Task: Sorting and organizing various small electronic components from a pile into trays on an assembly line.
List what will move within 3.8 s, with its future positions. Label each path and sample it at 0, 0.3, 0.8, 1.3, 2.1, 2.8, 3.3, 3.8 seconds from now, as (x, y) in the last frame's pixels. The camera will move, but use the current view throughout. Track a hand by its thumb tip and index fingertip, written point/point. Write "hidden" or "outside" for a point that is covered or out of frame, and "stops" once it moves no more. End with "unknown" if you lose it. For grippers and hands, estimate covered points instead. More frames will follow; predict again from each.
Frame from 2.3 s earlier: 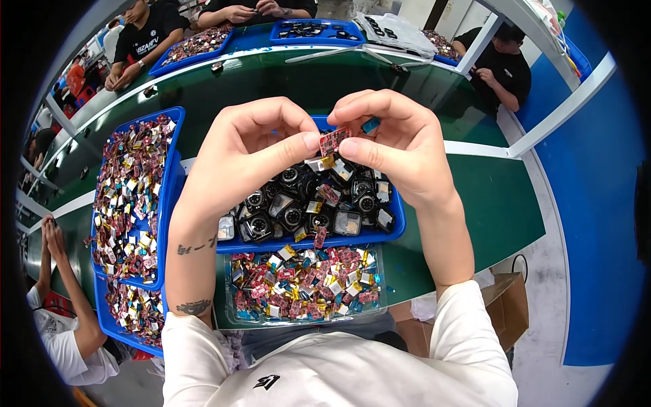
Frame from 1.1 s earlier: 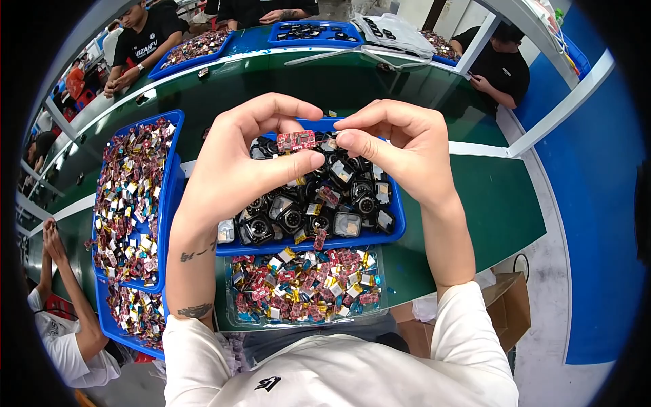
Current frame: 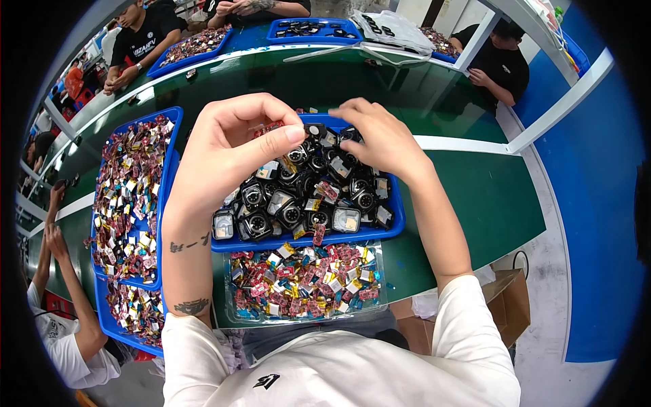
red circuit board with battery: (269, 129) (268, 137) (281, 144) (278, 140) (301, 150) (330, 121) (338, 108) (404, 118)
black smartwatch case: hidden (348, 141) (321, 142) (319, 140) (323, 135) (345, 118) (342, 106) (404, 115)
left hand: (304, 133)/(301, 134) (301, 139)/(300, 141) (304, 142)/(302, 136) (303, 139)/(305, 137) (305, 132)/(303, 125) (320, 131)/(321, 136) (324, 121)/(323, 128) (273, 86)/(283, 97)
right hand: (351, 139)/(344, 119) (334, 157)/(332, 147) (314, 149)/(301, 126) (316, 150)/(304, 124) (332, 123)/(318, 105) (344, 116)/(341, 102) (346, 105)/(350, 94) (403, 108)/(403, 109)

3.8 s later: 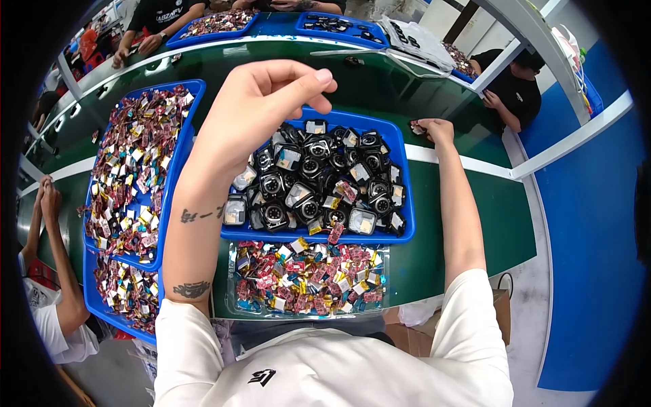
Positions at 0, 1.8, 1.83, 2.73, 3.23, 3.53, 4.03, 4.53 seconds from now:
red circuit board with battery: (417, 128) hidden hidden (388, 109) stops
black smartwatch case: (417, 125) hidden hidden (388, 110) stops
red circuit board with battery: (336, 232) (362, 126) (362, 124) outside hidden hidden hidden hidden
red circuit board with battery: (346, 190) (346, 190) (346, 190) (346, 190) (346, 190) (346, 191) (346, 163) (362, 146)
left hand: (328, 75)/(330, 89) (356, 130)/(353, 88) (356, 128)/(353, 88) (342, 113)/(346, 47) (322, 71)/(317, 61) (343, 75)/(320, 88) (351, 119)/(342, 114) (353, 134)/(347, 136)
right hand: (419, 119)/(419, 120) (391, 127)/(386, 120) (390, 131)/(385, 122) (533, 14)/(553, 17) (388, 76)/(389, 73) (353, 205)/(344, 192) (353, 172)/(352, 160) (376, 144)/(380, 132)

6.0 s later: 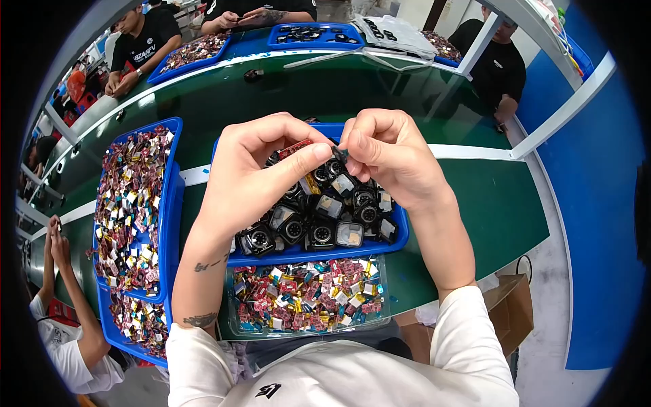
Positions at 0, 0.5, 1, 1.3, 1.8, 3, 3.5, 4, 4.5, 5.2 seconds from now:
red circuit board with battery: (296, 150) (274, 142) (282, 146) (280, 148) (283, 146) (328, 130) (331, 126) (396, 125) (330, 120) (330, 120)
black smartwatch case: hidden (341, 170) (339, 118) (325, 131) (325, 137) (331, 121) (335, 122) (396, 122) (340, 122) (340, 122)
left hand: (329, 151)/(324, 147) (309, 135)/(307, 130) (310, 137)/(311, 142) (306, 130)/(307, 132) (308, 130)/(309, 129) (315, 138)/(319, 135) (316, 130)/(307, 128) (235, 80)/(242, 90) (234, 58)/(255, 88) (91, 342)/(90, 278)
right hand: (356, 136)/(354, 151) (349, 177)/(328, 162) (342, 126)/(330, 94) (325, 134)/(319, 110) (324, 129)/(320, 113) (339, 121)/(334, 101) (334, 124)/(337, 111) (389, 113)/(393, 115) (316, 237)/(302, 197) unknown

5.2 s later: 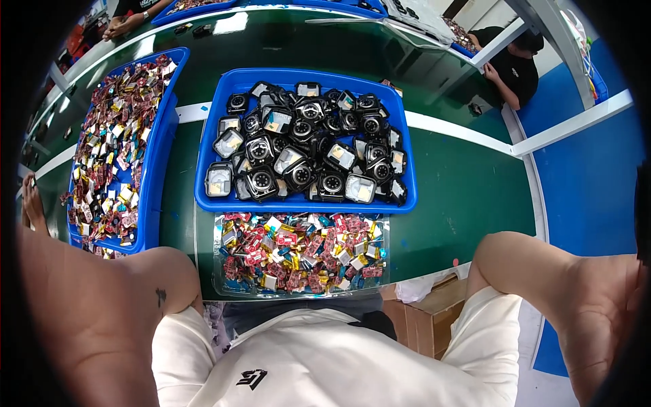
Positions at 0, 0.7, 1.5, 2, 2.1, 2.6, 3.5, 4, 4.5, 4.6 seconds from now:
red circuit board with battery: hidden hidden (288, 223) (368, 114) (363, 114) (362, 112) (352, 85) (325, 77) (317, 62) (316, 62)
right hand: (610, 327)/(619, 304) (579, 364)/(583, 334) (314, 224)/(309, 213) (383, 120)/(383, 108) (382, 120)/(379, 107) (378, 103)/(371, 70) (392, 95)/(380, 77) (408, 88)/(398, 66) (365, 103)/(370, 89) (356, 116)/(364, 103)

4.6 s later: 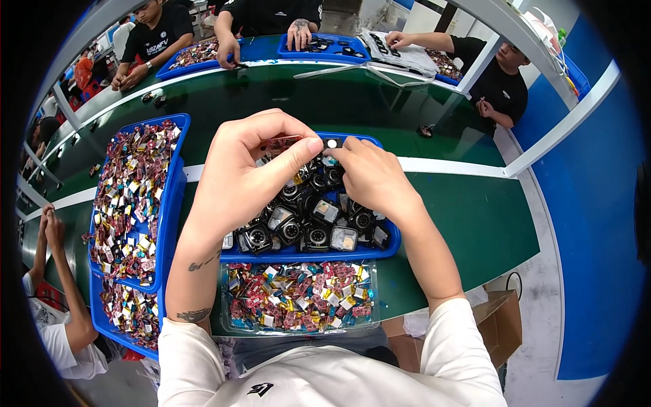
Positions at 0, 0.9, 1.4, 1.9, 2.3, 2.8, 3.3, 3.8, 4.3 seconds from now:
red circuit board with battery: (282, 143) (284, 154) (287, 154) (315, 146) (338, 146) (344, 151) (407, 165) (453, 143) (455, 146)
black smartwatch case: hidden (331, 146) (329, 147) (340, 143) (354, 143) (353, 153) (406, 166) (453, 143) (455, 147)
left hand: (315, 144)/(312, 145) (311, 147)/(313, 143) (315, 147)/(314, 144) (322, 152)/(319, 139) (333, 158)/(333, 157) (337, 159)/(319, 162) (363, 221)/(341, 216) (323, 160)/(314, 157) (324, 148)/(303, 151)
right hand: (337, 172)/(342, 159) (332, 147)/(333, 124) (333, 148)/(334, 132) (346, 139)/(345, 114) (350, 142)/(350, 128) (352, 159)/(357, 143) (414, 158)/(411, 146) (458, 141)/(458, 144) (450, 137)/(452, 135)

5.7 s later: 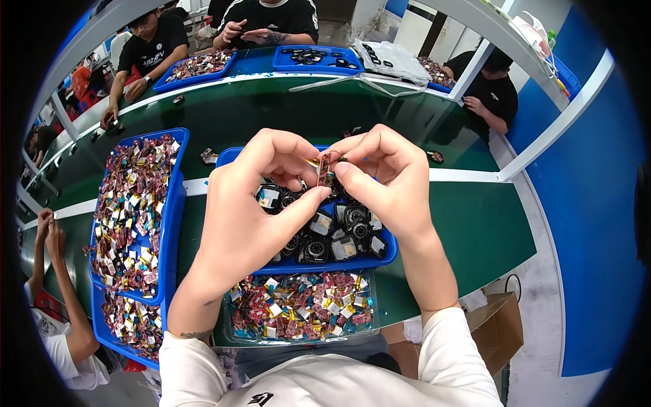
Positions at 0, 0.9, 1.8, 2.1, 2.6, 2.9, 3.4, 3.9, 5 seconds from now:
red circuit board with battery: (324, 170) (325, 173) (313, 170) (301, 173) (304, 168) (295, 169) (296, 167) (303, 164) (281, 157)
left hand: (321, 192)/(310, 150) (321, 181)/(315, 174) (325, 176)/(315, 155) (330, 180)/(327, 179) (329, 174)/(326, 172) (326, 173)/(322, 173) (324, 168)/(323, 169) (328, 166)/(325, 165) (305, 157)/(307, 160)
right hand: (338, 164)/(346, 161) (341, 173)/(337, 158) (351, 170)/(340, 159) (353, 169)/(345, 159) (350, 168)/(342, 171) (350, 161)/(342, 165) (344, 159)/(341, 155) (346, 163)/(336, 170) (322, 186)/(328, 178)

